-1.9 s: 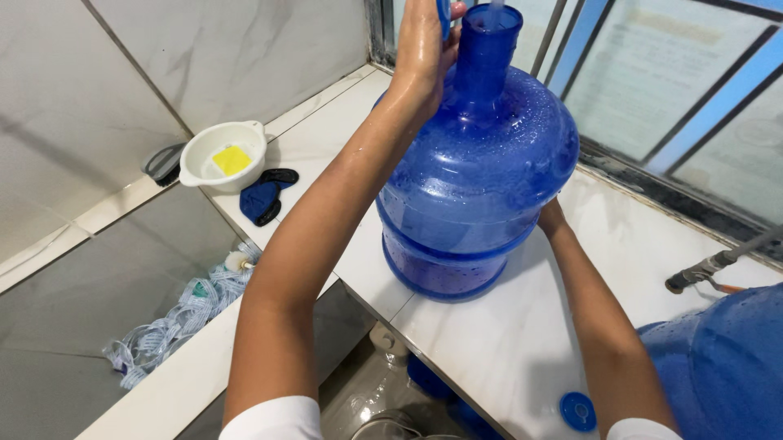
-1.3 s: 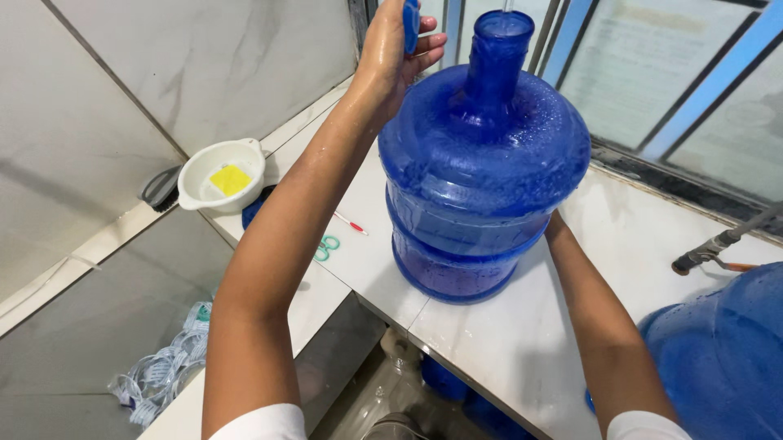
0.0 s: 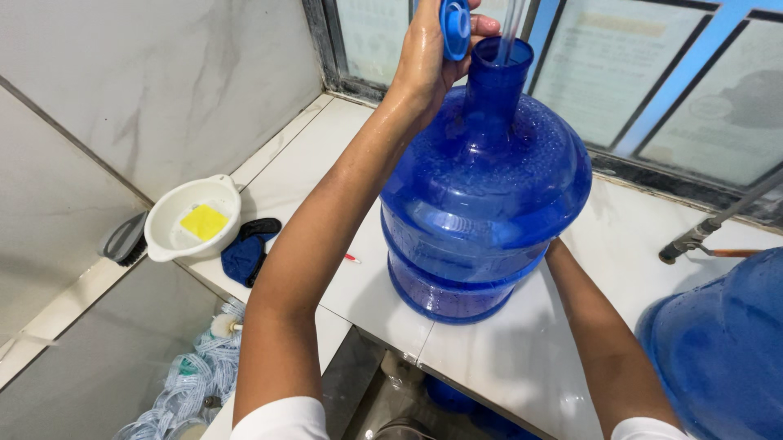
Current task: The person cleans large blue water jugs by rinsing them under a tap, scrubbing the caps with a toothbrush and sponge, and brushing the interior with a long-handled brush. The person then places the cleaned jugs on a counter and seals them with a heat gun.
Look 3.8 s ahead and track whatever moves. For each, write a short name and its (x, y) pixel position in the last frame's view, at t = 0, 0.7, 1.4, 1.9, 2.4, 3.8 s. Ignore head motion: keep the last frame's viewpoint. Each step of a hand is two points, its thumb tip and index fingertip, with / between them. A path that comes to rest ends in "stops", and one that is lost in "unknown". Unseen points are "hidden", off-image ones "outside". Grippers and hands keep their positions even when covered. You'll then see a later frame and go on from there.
dark blue water jug: (480, 196) (480, 196) (480, 196) (477, 203) (503, 219) (506, 235)
blue jug cap: (455, 29) (471, 29) hidden hidden hidden hidden
left hand: outside/(480, 4) outside/(495, 12) (523, 61)/(515, 62) (529, 64)/(520, 59) (523, 52)/(507, 75) (561, 303)/(559, 297)
right hand: (510, 179)/(503, 166) (523, 165)/(511, 162) (527, 26)/(500, 37) (550, 87)/(530, 100) (627, 224)/(598, 230) outside

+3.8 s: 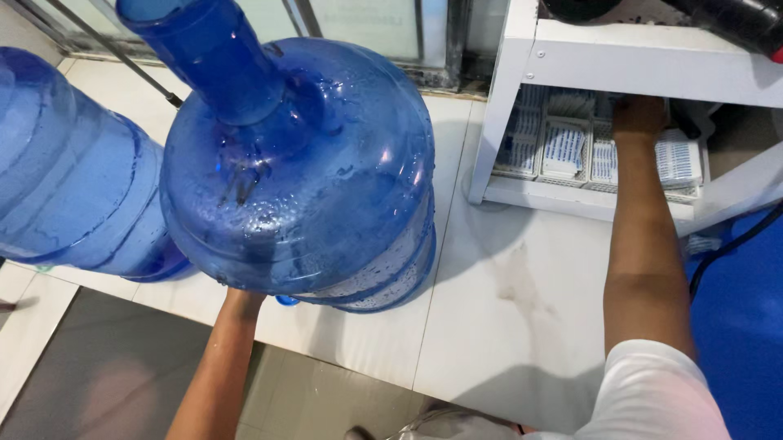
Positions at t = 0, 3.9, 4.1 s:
red and black heat gun: (728, 20) (244, 125) (210, 104)
right hand: (619, 91)/(633, 78) (225, 188)/(233, 165) (184, 167)/(194, 140)

